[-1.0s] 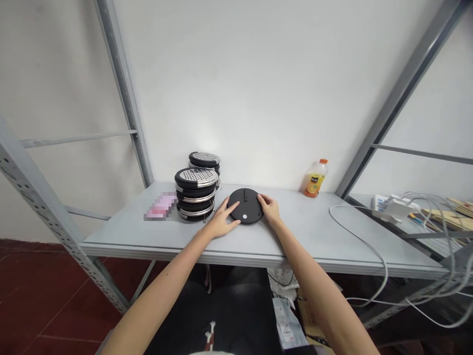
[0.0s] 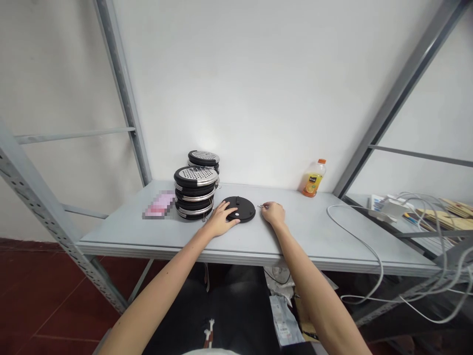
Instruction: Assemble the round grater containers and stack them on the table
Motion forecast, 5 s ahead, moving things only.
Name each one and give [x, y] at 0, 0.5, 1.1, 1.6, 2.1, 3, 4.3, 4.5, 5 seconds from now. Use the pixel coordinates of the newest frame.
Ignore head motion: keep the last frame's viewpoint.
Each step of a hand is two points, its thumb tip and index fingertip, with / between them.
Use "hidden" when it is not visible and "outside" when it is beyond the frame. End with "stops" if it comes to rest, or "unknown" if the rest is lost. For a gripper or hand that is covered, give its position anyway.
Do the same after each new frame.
small metal wire clip: [261, 206] [260, 203] [258, 201] [259, 201] [258, 201] [254, 199] hidden hidden hidden
right hand: [264, 208]/[262, 206] [263, 204]/[261, 204] [259, 196]/[257, 194] [260, 195]/[260, 192] [259, 197]/[261, 196] [255, 198]/[254, 194] [242, 198]/[236, 197] [243, 198]/[236, 197] [244, 202]/[239, 198]

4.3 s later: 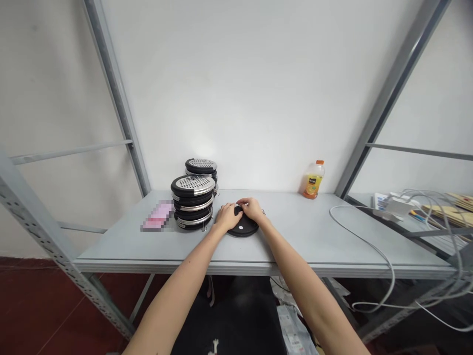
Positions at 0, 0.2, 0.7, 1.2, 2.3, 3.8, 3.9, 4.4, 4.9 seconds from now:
right hand: [242, 204]/[236, 204] [243, 204]/[236, 204] [244, 208]/[239, 205] [244, 206]/[238, 205] [245, 207]/[239, 207] [244, 209]/[241, 211] [243, 209]/[242, 211] [249, 207]/[243, 206] [271, 199]/[267, 196]

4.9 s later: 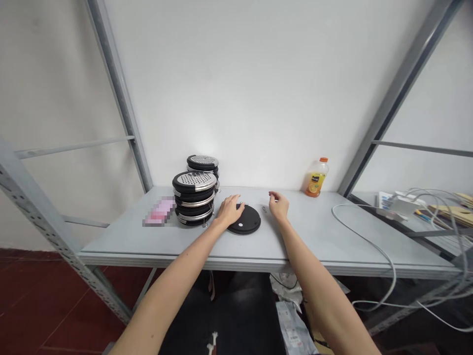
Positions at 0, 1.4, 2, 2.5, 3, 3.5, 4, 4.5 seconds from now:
round black container with perforated metal lid: [244, 219] [237, 206] [238, 207] [249, 207] [258, 222] [255, 196] [252, 178] [198, 162]
left hand: [243, 203]/[242, 196] [224, 205]/[231, 206] [222, 204]/[228, 209] [240, 227]/[240, 203] [240, 215]/[249, 203] [250, 200]/[249, 191] [238, 180]/[239, 169] [184, 169]/[185, 153]
right hand: [273, 196]/[268, 193] [251, 209]/[250, 207] [251, 207]/[249, 203] [260, 197]/[256, 202] [255, 202]/[252, 210] [263, 199]/[259, 186] [263, 184]/[268, 177] [217, 170]/[204, 158]

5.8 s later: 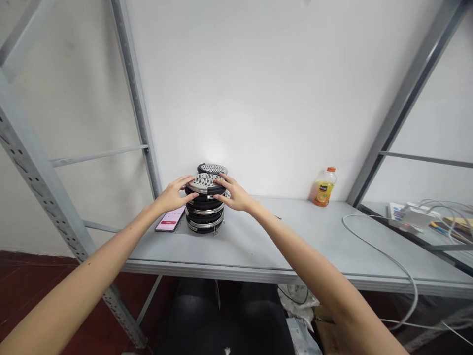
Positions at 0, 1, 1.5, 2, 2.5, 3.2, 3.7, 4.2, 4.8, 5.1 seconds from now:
left hand: [197, 195]/[196, 178] [196, 194]/[190, 174] [197, 195]/[189, 174] [196, 196]/[186, 174] [248, 239]/[251, 228] [245, 226]/[246, 223] stops
right hand: [215, 197]/[213, 180] [217, 195]/[222, 173] [216, 195]/[222, 175] [219, 195]/[226, 174] [257, 211]/[259, 200] [255, 222]/[254, 218] stops

